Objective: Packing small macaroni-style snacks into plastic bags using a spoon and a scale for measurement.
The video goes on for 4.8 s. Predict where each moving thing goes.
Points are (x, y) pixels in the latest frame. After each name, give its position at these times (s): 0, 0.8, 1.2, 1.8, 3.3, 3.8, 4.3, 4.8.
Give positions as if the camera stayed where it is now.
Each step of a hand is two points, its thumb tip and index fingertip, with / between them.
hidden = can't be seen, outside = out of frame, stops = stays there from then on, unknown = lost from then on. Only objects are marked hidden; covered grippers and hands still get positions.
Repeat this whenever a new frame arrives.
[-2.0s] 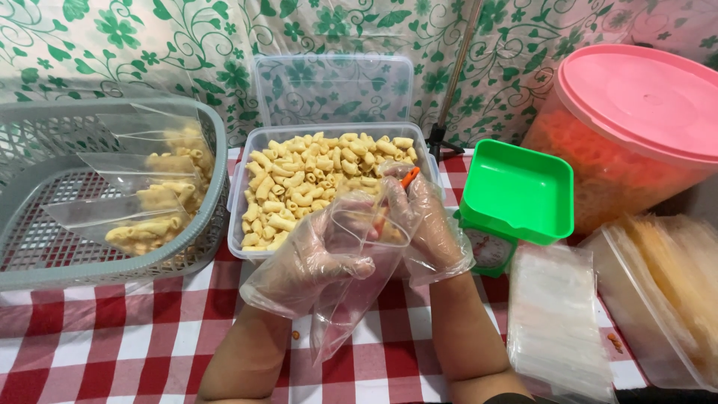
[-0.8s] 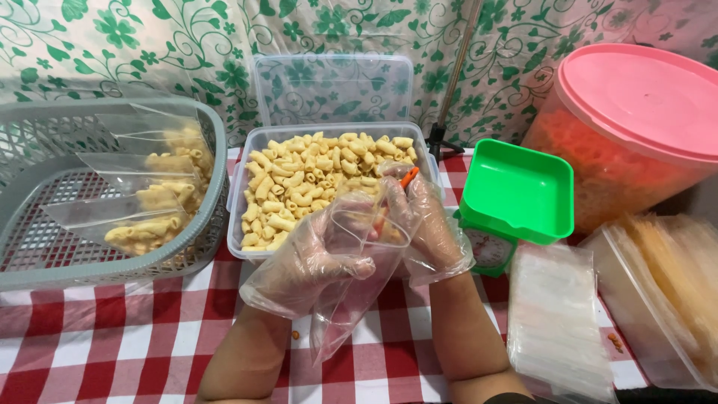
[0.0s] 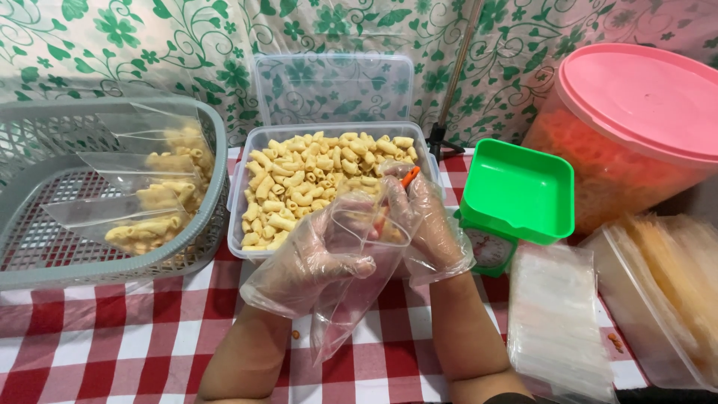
orange plastic spoon: (390, 202) (394, 196) (415, 179) (434, 134) (385, 206) (402, 200) (404, 194) (405, 192)
clear plastic bag: (357, 275) (350, 275) (343, 277) (342, 271) (343, 268) (348, 269) stops
left hand: (382, 275)/(380, 217) (383, 274)/(378, 203) (367, 265)/(362, 201) (357, 247)/(357, 203) (366, 246)/(365, 194) stops
right hand: (390, 177)/(384, 174) (394, 166)/(389, 169) (430, 142)/(425, 137) (454, 89)/(448, 85) (386, 176)/(383, 173) (410, 172)/(407, 168) (411, 169)/(410, 162) (412, 167)/(408, 159)

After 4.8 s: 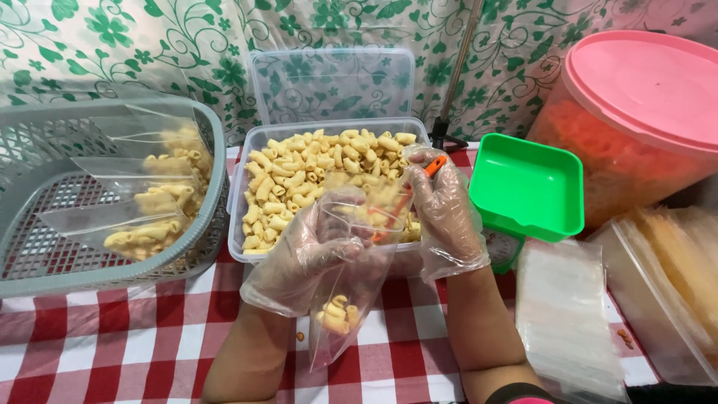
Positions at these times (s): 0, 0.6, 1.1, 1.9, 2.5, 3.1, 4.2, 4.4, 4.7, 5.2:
orange plastic spoon: (407, 195) (407, 196) (407, 197) (410, 194) (441, 166) (411, 156) (384, 213) (395, 205) (405, 199) (427, 177)
left hand: (368, 254)/(363, 199) (367, 251)/(363, 197) (368, 252)/(362, 198) (375, 255)/(370, 197) (370, 257)/(366, 202) (364, 250)/(360, 204) (386, 249)/(378, 189) (379, 248)/(374, 189) (369, 250)/(363, 195) (365, 254)/(358, 199)
right hand: (414, 169)/(410, 160) (412, 168)/(409, 159) (412, 169)/(410, 160) (418, 166)/(416, 156) (459, 127)/(460, 118) (422, 120)/(413, 103) (399, 180)/(396, 177) (400, 184)/(396, 180) (407, 175)/(400, 169) (440, 144)/(441, 134)

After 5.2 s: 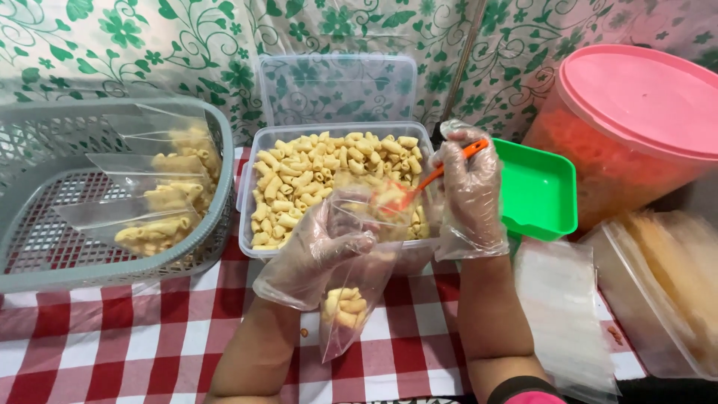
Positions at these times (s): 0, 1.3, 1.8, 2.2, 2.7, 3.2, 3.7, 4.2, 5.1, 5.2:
orange plastic spoon: (434, 176) (414, 188) (403, 202) (411, 201) (416, 196) (452, 156) (422, 168) (434, 175) (399, 201) (402, 197)
right hand: (446, 145)/(447, 136) (418, 187)/(403, 166) (403, 193)/(393, 182) (418, 179)/(410, 172) (426, 168)/(421, 160) (478, 116)/(481, 107) (442, 161)/(439, 155) (437, 161)/(432, 150) (398, 175)/(395, 169) (405, 173)/(404, 165)

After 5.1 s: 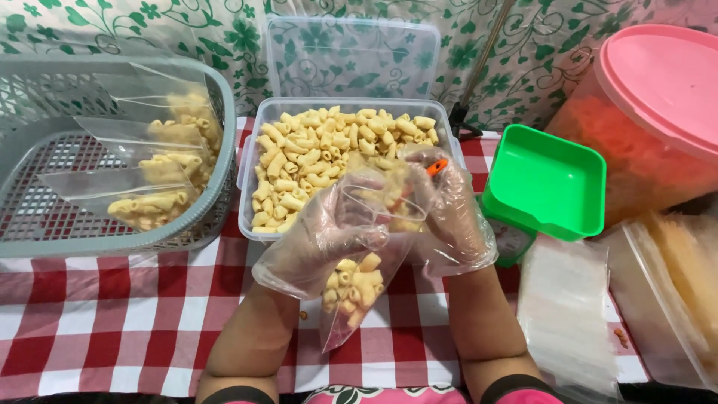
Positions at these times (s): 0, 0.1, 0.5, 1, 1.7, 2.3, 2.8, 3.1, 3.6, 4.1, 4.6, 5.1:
orange plastic spoon: (413, 190) (417, 186) (456, 156) (467, 165) (434, 187) (395, 196) (414, 184) (434, 171) (494, 120) (428, 197) (439, 182) (400, 201)
left hand: (391, 241)/(380, 182) (393, 245)/(382, 185) (390, 245)/(380, 186) (384, 241)/(383, 190) (392, 242)/(380, 187) (410, 247)/(401, 179) (392, 244)/(381, 184) (387, 241)/(376, 186) (382, 244)/(381, 193) (383, 243)/(386, 189) (390, 246)/(377, 185) (404, 245)/(394, 179)
right hand: (414, 161)/(411, 153) (423, 159)/(422, 150) (482, 120)/(483, 114) (497, 148)/(498, 137) (431, 169)/(428, 155) (385, 176)/(391, 166) (425, 157)/(426, 152) (454, 139)/(455, 132) (545, 74)/(541, 66) (437, 203)/(441, 200) (443, 165)/(437, 151) (396, 172)/(397, 157)

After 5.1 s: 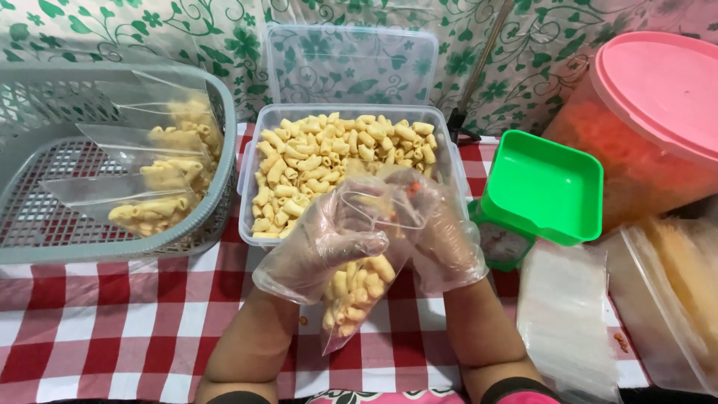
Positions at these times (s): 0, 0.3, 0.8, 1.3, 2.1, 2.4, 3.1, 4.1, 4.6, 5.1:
orange plastic spoon: (401, 206) (398, 206) (423, 186) (431, 183) (433, 182) (436, 182) (489, 138) (459, 170) (403, 207) (412, 198)
left hand: (405, 250)/(394, 184) (403, 248)/(396, 186) (400, 252)/(389, 189) (396, 253)/(384, 191) (400, 254)/(387, 191) (393, 252)/(381, 191) (390, 250)/(383, 194) (383, 245)/(381, 194) (408, 251)/(395, 189) (415, 256)/(400, 191)
right hand: (397, 178)/(397, 163) (394, 181)/(395, 166) (429, 161)/(426, 153) (444, 153)/(440, 147) (445, 154)/(441, 145) (450, 152)/(447, 144) (526, 92)/(527, 81) (461, 156)/(457, 146) (394, 194)/(393, 174) (411, 170)/(408, 164)

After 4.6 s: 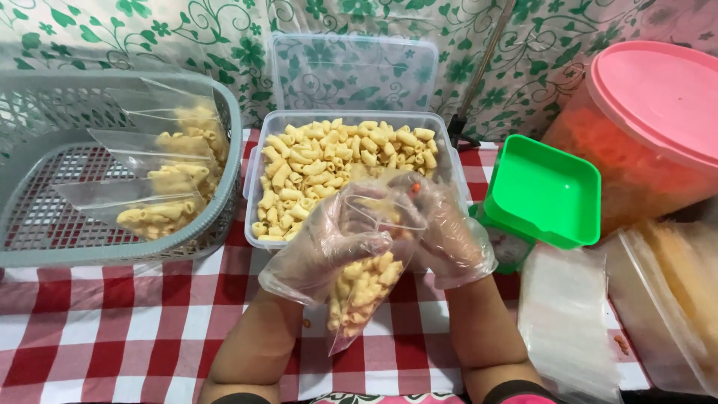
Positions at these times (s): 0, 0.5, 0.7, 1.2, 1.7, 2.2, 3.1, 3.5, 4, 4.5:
orange plastic spoon: (405, 210) (414, 201) (420, 197) (428, 191) (440, 185) (495, 151) (470, 181) (398, 213) (418, 189) (484, 131)
left hand: (412, 251)/(398, 191) (418, 256)/(403, 193) (408, 250)/(392, 193) (403, 249)/(390, 192) (406, 251)/(395, 192) (393, 250)/(384, 198) (397, 252)/(385, 195) (399, 253)/(387, 196) (399, 257)/(386, 198) (386, 249)/(382, 201)
right hand: (396, 197)/(395, 178) (413, 174)/(410, 169) (423, 170)/(419, 164) (436, 162)/(433, 157) (457, 156)/(456, 149) (545, 111)/(543, 105) (489, 168)/(487, 157) (399, 183)/(389, 173) (431, 158)/(431, 155) (526, 91)/(518, 89)

